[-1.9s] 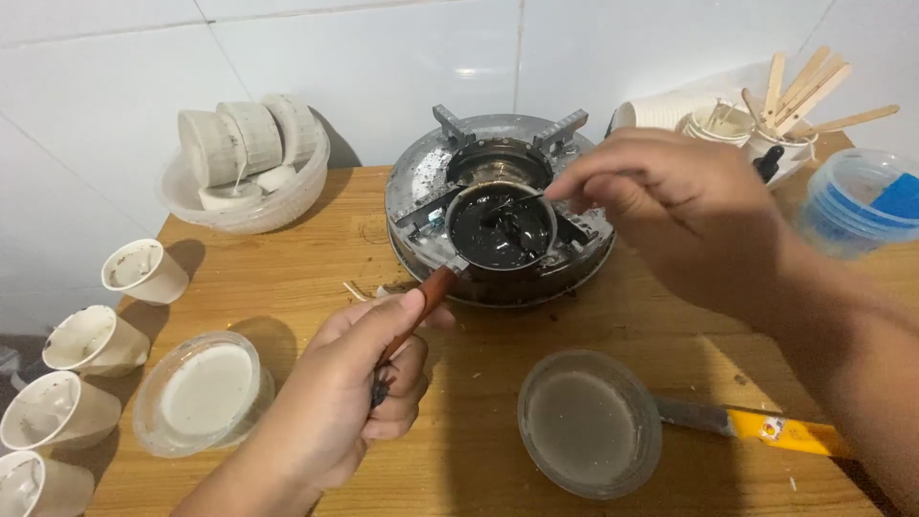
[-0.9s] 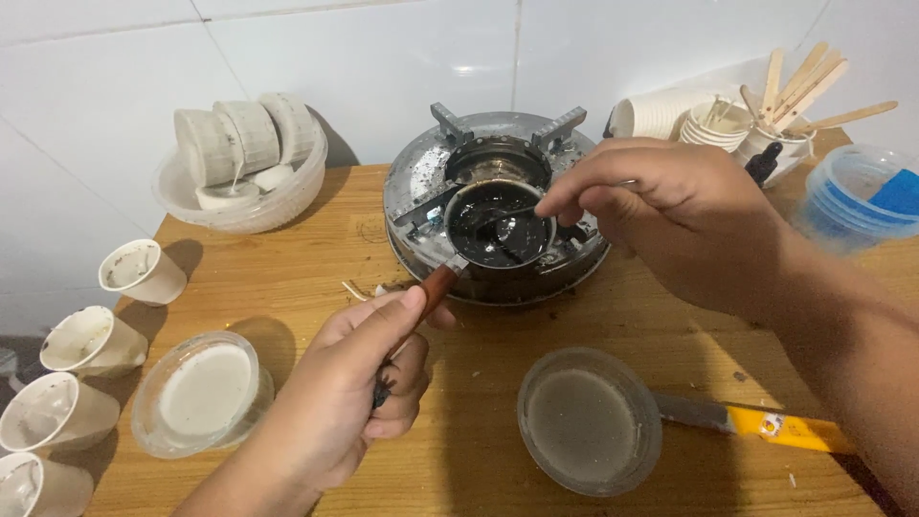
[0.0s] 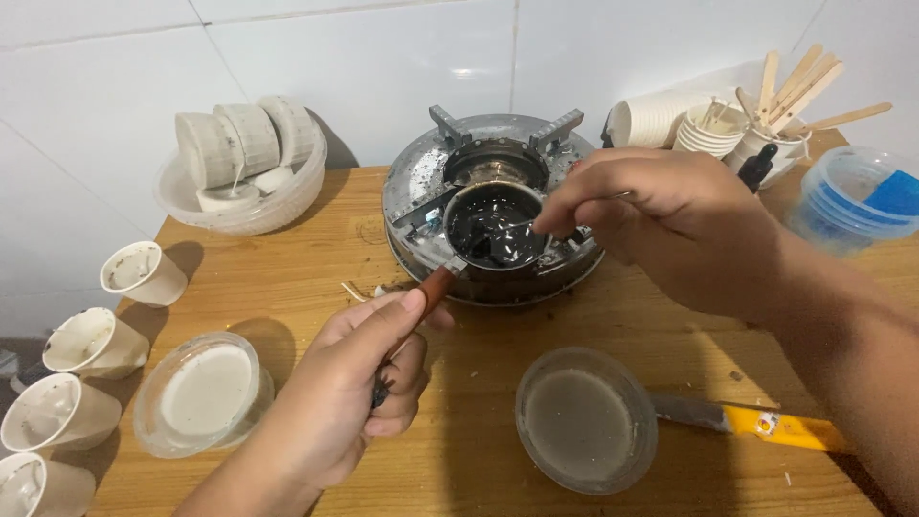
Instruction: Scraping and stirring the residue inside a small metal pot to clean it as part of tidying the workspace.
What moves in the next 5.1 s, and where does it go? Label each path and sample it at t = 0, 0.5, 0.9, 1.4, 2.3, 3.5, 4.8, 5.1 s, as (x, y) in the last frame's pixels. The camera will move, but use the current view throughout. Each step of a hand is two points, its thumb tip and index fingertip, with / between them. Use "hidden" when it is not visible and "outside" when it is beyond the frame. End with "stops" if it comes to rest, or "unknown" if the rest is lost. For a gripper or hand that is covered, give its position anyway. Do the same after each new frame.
small metal pot with wooden handle: (495, 228) (495, 229) (495, 228) (497, 229) (533, 253) (574, 297) (575, 315) (582, 325)
thin metal spoon: (534, 223) (566, 193) (540, 222) (555, 191) (617, 189) (643, 275) (667, 289) (664, 289)
left hand: (415, 293)/(445, 329) (416, 290)/(446, 329) (415, 291)/(444, 328) (415, 292)/(447, 328) (434, 316)/(463, 352) (467, 357)/(488, 390) (455, 372)/(485, 406) (461, 383)/(484, 417)
right hand: (579, 209)/(546, 221) (605, 161)/(578, 189) (586, 207)/(557, 229) (602, 169)/(568, 187) (674, 129)/(647, 163) (750, 292)/(694, 275) (800, 317)/(730, 303) (796, 322)/(719, 303)

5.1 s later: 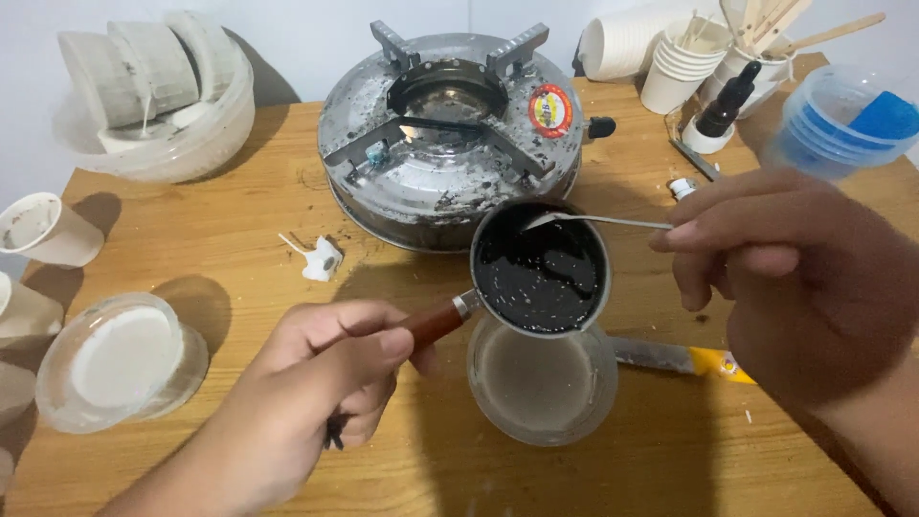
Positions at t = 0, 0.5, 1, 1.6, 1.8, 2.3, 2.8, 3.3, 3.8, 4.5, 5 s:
small metal pot with wooden handle: (536, 269) (524, 253) (531, 261) (542, 284) (543, 289) (538, 285) (538, 291) (538, 283) (541, 272) (514, 280) (516, 284)
thin metal spoon: (623, 221) (644, 246) (637, 234) (631, 242) (633, 244) (637, 245) (639, 248) (637, 243) (636, 237) (605, 247) (605, 251)
left hand: (400, 337)/(430, 372) (389, 332)/(430, 365) (388, 335)/(424, 367) (391, 342)/(418, 378) (394, 345)/(420, 381) (385, 337)/(419, 370) (391, 348)/(416, 376) (387, 345)/(411, 378) (397, 329)/(417, 361) (372, 351)/(396, 375) (384, 361)/(406, 382)
right hand: (769, 250)/(684, 235) (838, 273)/(724, 263) (820, 267)/(706, 244) (795, 281)/(702, 253) (800, 278)/(705, 254) (795, 285)/(700, 256) (783, 284)/(703, 257) (769, 279)/(680, 258) (756, 283)/(676, 252) (724, 287)/(649, 261) (717, 296)/(647, 263)

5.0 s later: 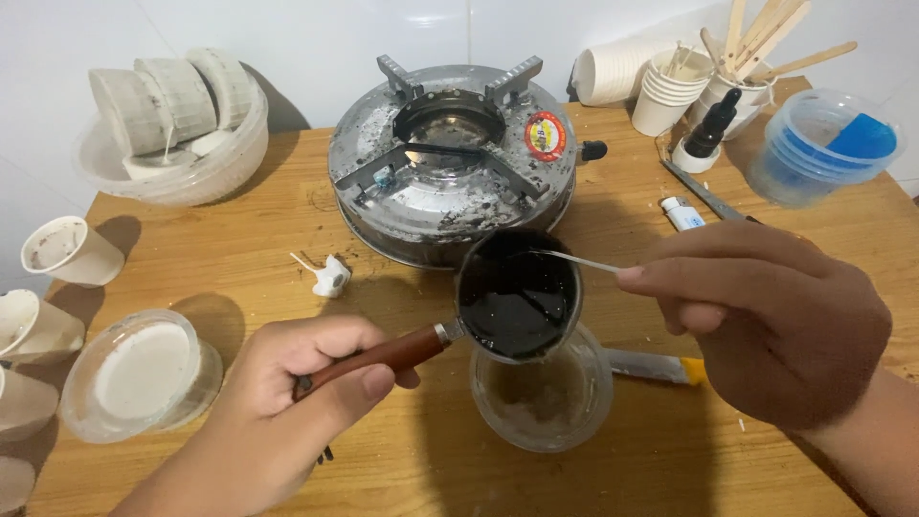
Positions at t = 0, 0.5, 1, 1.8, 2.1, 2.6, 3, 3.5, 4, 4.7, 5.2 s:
thin metal spoon: (596, 264) (597, 263) (580, 310) (608, 317) (612, 337) (626, 293) (625, 289) (613, 289) (605, 290) (607, 280) (591, 317)
right hand: (696, 304)/(635, 275) (702, 307)/(635, 278) (709, 367)/(629, 326) (751, 365)/(667, 338) (746, 395)/(663, 363) (716, 333)/(654, 315) (725, 354)/(663, 310) (698, 351)/(652, 330) (709, 347)/(660, 306) (689, 308)/(652, 272) (689, 352)/(626, 321)

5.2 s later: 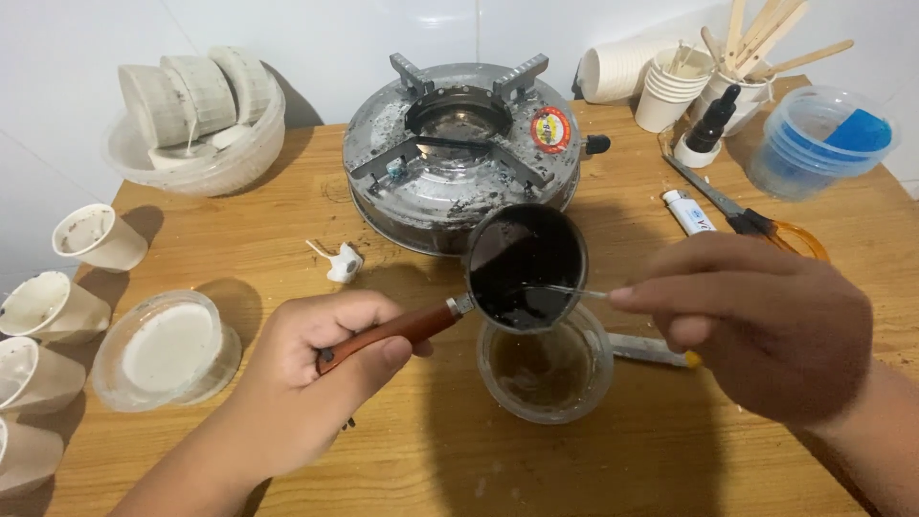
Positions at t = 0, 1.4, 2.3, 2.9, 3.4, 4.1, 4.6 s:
thin metal spoon: (592, 293) (624, 294) (648, 302) (619, 316) (619, 321) (611, 299) (611, 312)
left hand: (405, 342)/(426, 362) (409, 349)/(424, 366) (414, 355)/(427, 365) (412, 351)/(426, 364) (414, 355)/(419, 374) (415, 353)/(411, 374) (414, 352)/(421, 369)
right hand: (682, 322)/(625, 297) (747, 333)/(681, 315) (763, 358)/(710, 322) (693, 403)/(661, 352) (673, 401)/(656, 357) (659, 376)/(636, 335) (657, 405)/(649, 357)

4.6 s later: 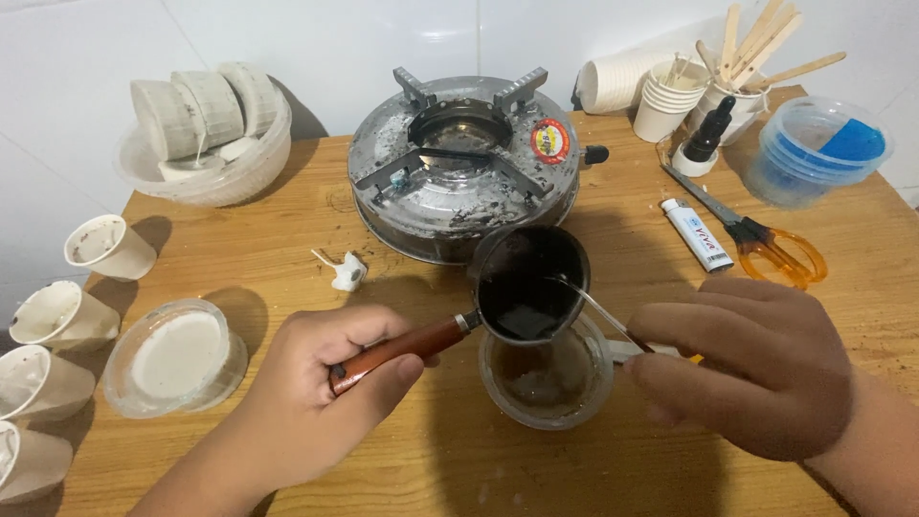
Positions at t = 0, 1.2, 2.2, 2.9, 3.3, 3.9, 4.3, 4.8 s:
thin metal spoon: (610, 319) (618, 276) (584, 289) (625, 290) (621, 298) (640, 273) (638, 272) (605, 307)
left hand: (418, 359)/(425, 375) (421, 364)/(425, 380) (420, 364)/(424, 381) (421, 371)/(409, 389) (422, 371)/(410, 393) (425, 377)/(403, 393) (425, 377)/(425, 381) (422, 385)/(436, 370)
right hand: (655, 410)/(648, 363) (713, 304)/(658, 290) (666, 306)/(615, 283) (710, 325)/(660, 315) (714, 313)/(658, 314) (744, 292)/(691, 277) (738, 291)/(683, 277) (663, 303)/(637, 317)

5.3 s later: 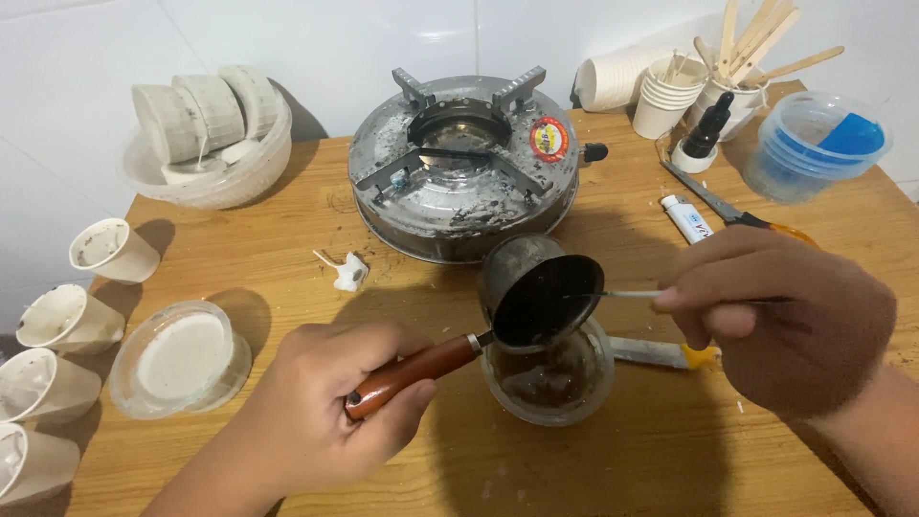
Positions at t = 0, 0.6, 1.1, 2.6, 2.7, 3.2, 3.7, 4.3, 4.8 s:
small metal pot with wooden handle: (538, 293) (538, 288) (539, 288) (537, 276) (537, 275) (537, 275) (538, 276) (532, 272) (532, 272)
thin metal spoon: (638, 293) (651, 275) (655, 282) (646, 287) (659, 283) (661, 280) (640, 279) (645, 295) (639, 276)
left hand: (428, 383)/(438, 369) (427, 387)/(436, 368) (426, 391)/(436, 366) (423, 389)/(427, 370) (424, 386)/(419, 376) (417, 387)/(425, 371) (417, 387)/(420, 371) (421, 381)/(419, 371) (420, 381)/(430, 364)
right hand: (724, 313)/(669, 301) (769, 299)/(701, 268) (775, 309)/(701, 289) (764, 293)/(703, 296) (781, 291)/(711, 295) (809, 278)/(717, 289) (754, 330)/(673, 300) (779, 311)/(697, 305) (748, 310)/(669, 287)

